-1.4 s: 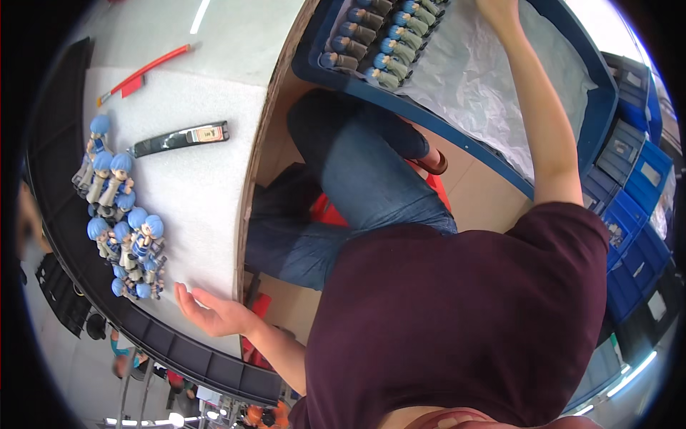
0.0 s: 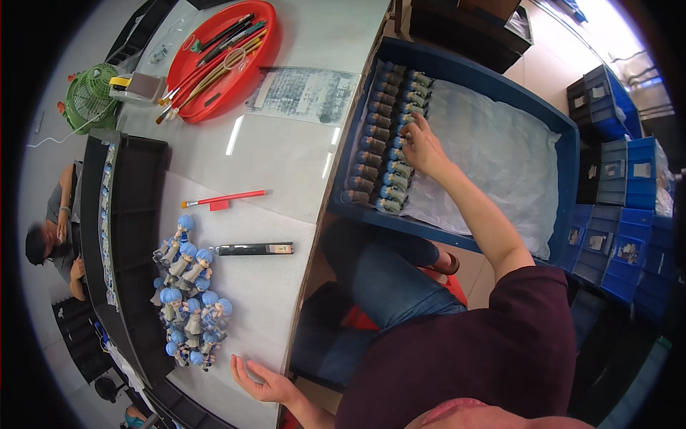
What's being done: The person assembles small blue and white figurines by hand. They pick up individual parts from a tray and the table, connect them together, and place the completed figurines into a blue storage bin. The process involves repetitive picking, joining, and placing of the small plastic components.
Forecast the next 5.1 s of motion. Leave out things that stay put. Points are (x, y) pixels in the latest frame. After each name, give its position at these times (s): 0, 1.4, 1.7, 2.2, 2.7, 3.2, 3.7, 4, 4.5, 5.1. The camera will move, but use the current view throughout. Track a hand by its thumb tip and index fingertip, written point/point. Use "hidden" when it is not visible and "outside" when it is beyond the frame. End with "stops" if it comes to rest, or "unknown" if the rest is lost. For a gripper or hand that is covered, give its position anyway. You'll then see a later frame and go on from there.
blue-haired figurine: hidden hidden hidden (181, 361) (234, 358) (233, 358) (234, 356) (234, 356) (233, 349) (233, 349)
left hand: (247, 366)/(238, 359) (259, 362)/(251, 362) (224, 377)/(212, 376) (172, 365)/(165, 351) (218, 365)/(212, 349) (219, 365)/(212, 349) (221, 367)/(214, 350) (221, 367)/(214, 351) (224, 357)/(217, 342) (224, 356)/(216, 342)
right hand: (408, 146)/(403, 133) (309, 319)/(299, 321) (251, 340)/(244, 336) (245, 332)/(240, 326) (242, 357)/(239, 351) (254, 366)/(238, 348) (255, 363)/(237, 345) (255, 364)/(237, 345) (253, 358)/(237, 342) (253, 355)/(235, 340)

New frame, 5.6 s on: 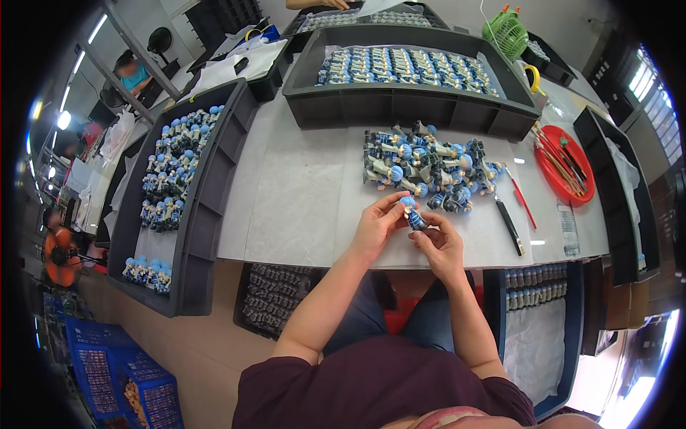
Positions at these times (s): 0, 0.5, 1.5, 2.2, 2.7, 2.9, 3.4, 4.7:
blue-haired figurine: (413, 213) (411, 220) (413, 215) (414, 216) (413, 219) (411, 220) (492, 275) hidden
left hand: (401, 205)/(409, 195) (406, 211)/(408, 196) (398, 198)/(408, 194) (395, 204)/(409, 193) (396, 202)/(410, 196) (395, 202)/(408, 198) (385, 209)/(395, 205) (398, 222)/(401, 216)
right hand: (416, 235)/(422, 215) (419, 237)/(423, 217) (422, 232)/(424, 216) (417, 236)/(429, 212) (417, 236)/(427, 214) (415, 237)/(424, 215) (491, 283)/(504, 269) (513, 321)/(515, 318)

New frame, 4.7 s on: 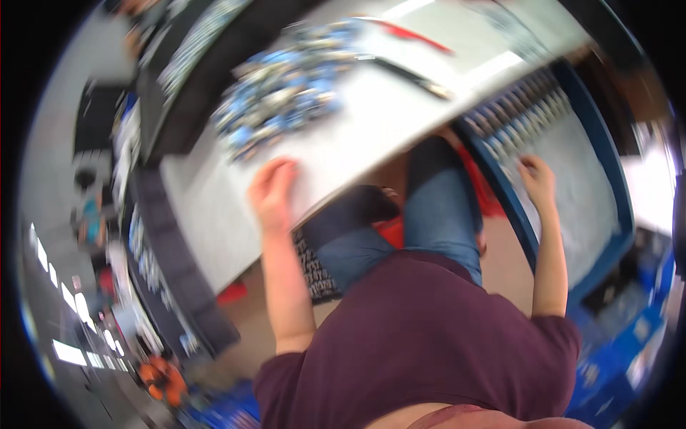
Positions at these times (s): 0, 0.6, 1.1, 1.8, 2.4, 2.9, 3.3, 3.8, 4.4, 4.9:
blue-haired figurine: hidden hidden (275, 163) (282, 162) (288, 161) (285, 161) (285, 159) (285, 159) (282, 160) (312, 159)
red paintbrush: (413, 35) (413, 35) (413, 35) (413, 35) (413, 35) (413, 35) (413, 35) (413, 35) (413, 35) (385, 25)
left hand: (286, 168)/(286, 159) (250, 139)/(240, 123) (253, 158)/(260, 141) (260, 161)/(264, 147) (269, 161)/(270, 144) (259, 166)/(266, 144) (265, 165)/(266, 145) (265, 164)/(265, 146) (275, 167)/(269, 150) (311, 169)/(298, 155)
right hand: (518, 165)/(519, 160) (309, 178)/(303, 172) (292, 168)/(285, 155) (297, 173)/(292, 156) (305, 173)/(297, 148) (304, 173)/(296, 141) (301, 178)/(295, 140) (300, 173)/(296, 139) (301, 173)/(294, 145) (403, 35)/(399, 21)

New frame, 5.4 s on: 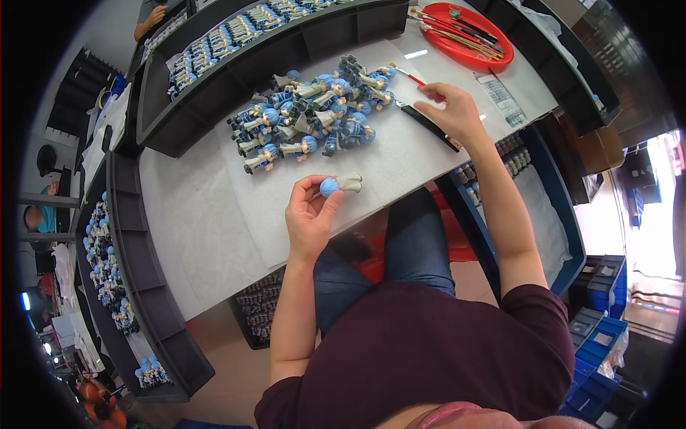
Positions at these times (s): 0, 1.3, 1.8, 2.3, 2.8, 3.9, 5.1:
blue-haired figurine: (341, 186) (342, 185) (340, 183) (338, 182) (341, 182) (342, 186) (510, 175)
red paintbrush: (416, 80) (423, 71) (433, 73) stops
black utility knife: (428, 124) (428, 124) (440, 110) (424, 80) (437, 84) stops
small red and grey sanding pad: hidden hidden hidden (447, 68) (390, 161) (397, 135) (417, 104)
right hand: (426, 105)/(425, 93) (436, 72)/(434, 69) (450, 113)/(451, 94) (440, 81)/(442, 63) (399, 167)/(389, 157) (399, 133)/(399, 124) (507, 187)/(512, 178)

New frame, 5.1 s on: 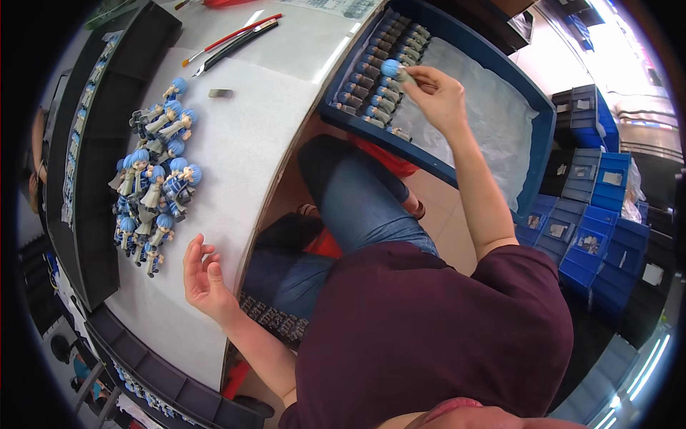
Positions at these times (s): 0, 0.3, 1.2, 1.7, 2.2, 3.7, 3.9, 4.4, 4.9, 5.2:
blue-haired figurine: (398, 72) (407, 125) hidden hidden hidden hidden hidden hidden hidden (403, 127)
blue-haired figurine: hidden hidden hidden (131, 174) (194, 252) (188, 246) (188, 245) (188, 247) (222, 216) (413, 76)
left hand: (215, 260)/(196, 242) (213, 258)/(197, 243) (169, 208)/(155, 198) (135, 170)/(120, 157) (179, 256)/(171, 240) (182, 261)/(167, 245) (185, 259)/(164, 244) (183, 262)/(165, 246) (186, 271)/(174, 250) (186, 269)/(177, 250)
right hand: (401, 87)/(403, 73) (413, 128)/(414, 119) (399, 101)/(398, 89) (338, 136)/(331, 124) (203, 254)/(187, 235) (212, 247)/(180, 223) (208, 248)/(182, 217) (210, 251)/(184, 222) (243, 208)/(231, 194) (416, 86)/(421, 79)

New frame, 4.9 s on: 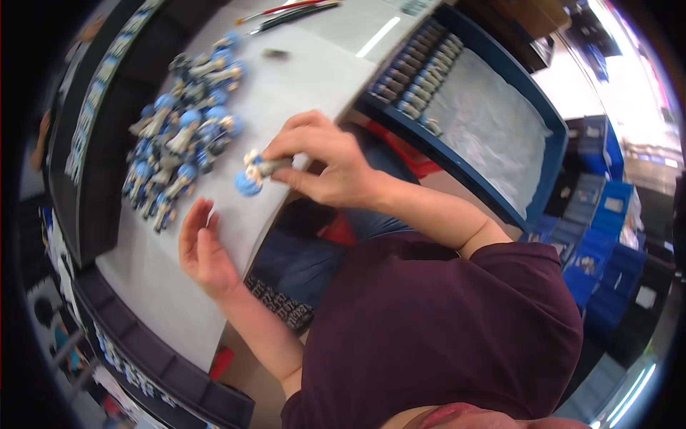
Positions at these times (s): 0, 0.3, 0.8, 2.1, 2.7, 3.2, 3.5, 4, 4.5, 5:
blue-haired figurine: (263, 172) (449, 80) (433, 119) hidden hidden hidden hidden hidden hidden hidden
left hand: (201, 231)/(192, 207) (201, 230)/(194, 209) (205, 227)/(197, 210) (202, 212)/(191, 193) (187, 216)/(188, 195) (187, 216)/(190, 195) (187, 215)/(191, 194) (191, 213)/(189, 193) (204, 219)/(184, 197) (213, 221)/(182, 199)
right hand: (285, 168)/(279, 148) (451, 90)/(456, 84) (433, 120)/(440, 116) (273, 167)/(261, 156) (226, 203)/(214, 195) (227, 201)/(215, 191) (228, 209)/(215, 191) (235, 222)/(212, 190) (234, 210)/(210, 175) (237, 209)/(209, 176)

